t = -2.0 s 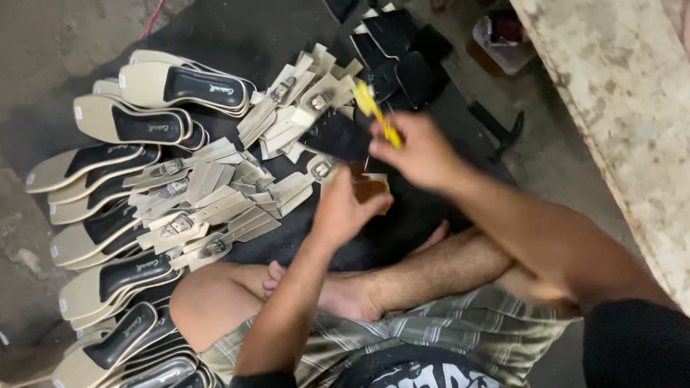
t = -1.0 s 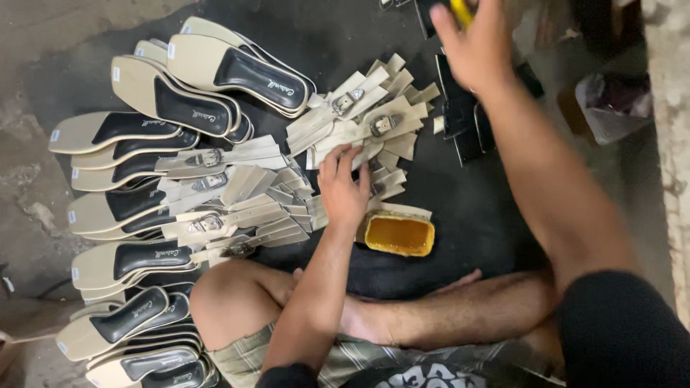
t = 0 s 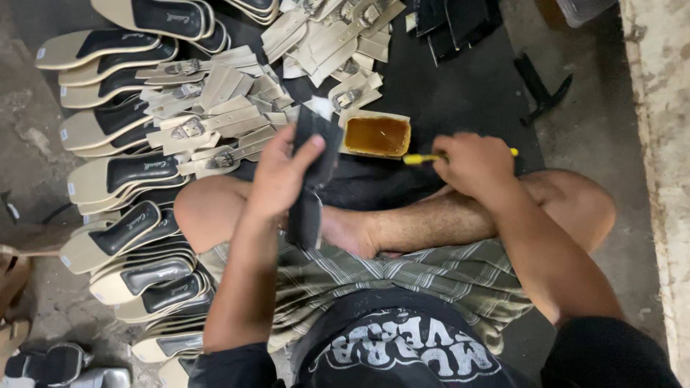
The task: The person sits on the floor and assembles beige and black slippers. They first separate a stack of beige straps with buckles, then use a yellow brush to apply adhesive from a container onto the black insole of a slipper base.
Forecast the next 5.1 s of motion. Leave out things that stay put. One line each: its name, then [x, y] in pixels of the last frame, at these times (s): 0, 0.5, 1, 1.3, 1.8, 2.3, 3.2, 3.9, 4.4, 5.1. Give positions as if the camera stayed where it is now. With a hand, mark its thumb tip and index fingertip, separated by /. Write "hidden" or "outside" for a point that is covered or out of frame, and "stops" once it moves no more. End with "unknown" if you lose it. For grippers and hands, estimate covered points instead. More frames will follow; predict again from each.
yellow glue brush: [458, 156] [412, 148] [417, 155] [417, 136] [433, 140] [454, 157] [417, 157] [441, 131] outside [436, 34]
black-backed beige buckle strap: [313, 175] [358, 200] [337, 183] [356, 192] [388, 246] [295, 170] [298, 146] [391, 142] outside outside
black-backed beige buckle strap: hidden hidden hidden hidden hidden hidden [368, 23] [368, 23] [368, 23] [362, 6]
left hand: [322, 138]/[326, 130] [377, 184]/[372, 157] [349, 161]/[337, 131] [373, 175]/[349, 128] [388, 273]/[403, 245] [348, 171]/[325, 142] [352, 145]/[330, 116] [414, 180]/[404, 152] [376, 58]/[370, 21] [342, 45]/[347, 10]
right hand: [434, 156]/[432, 147] [420, 154]/[415, 142] [423, 158]/[419, 149] [424, 146]/[421, 133] [421, 143]/[418, 134] [436, 157]/[434, 147] [425, 159]/[420, 148] [421, 149]/[416, 137] outside unknown

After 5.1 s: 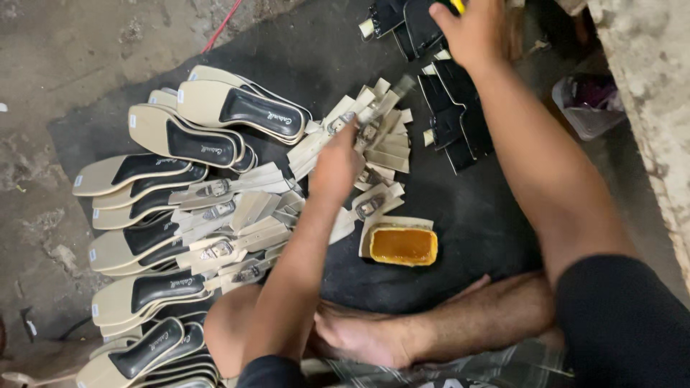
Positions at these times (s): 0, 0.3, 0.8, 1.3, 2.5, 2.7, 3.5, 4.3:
yellow glue brush: [447, 151] [439, 204] [459, 237] [464, 253] [457, 253] [447, 234] [436, 221] [443, 254]
black-backed beige buckle strap: [369, 119] [330, 196] [344, 244] [378, 288] [385, 296] [387, 299] [328, 233] [334, 235]
left hand: [350, 150]/[353, 119] [323, 200]/[319, 172] [330, 221]/[335, 211] [401, 265]/[393, 235] [405, 275]/[377, 216] [404, 278]/[376, 216] [369, 229]/[364, 203] [372, 229]/[371, 225]

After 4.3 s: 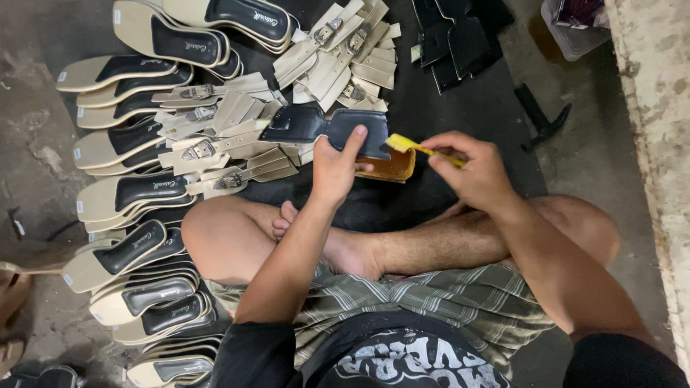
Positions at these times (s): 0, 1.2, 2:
yellow glue brush: [427, 151] [435, 140] [500, 10]
black-backed beige buckle strap: [326, 128] [384, 148] [451, 53]
left hand: [362, 128]/[361, 131] [410, 184]/[391, 182] [389, 147]/[380, 129]
right hand: [431, 156]/[425, 142] [418, 157]/[419, 144] [467, 32]/[474, 31]

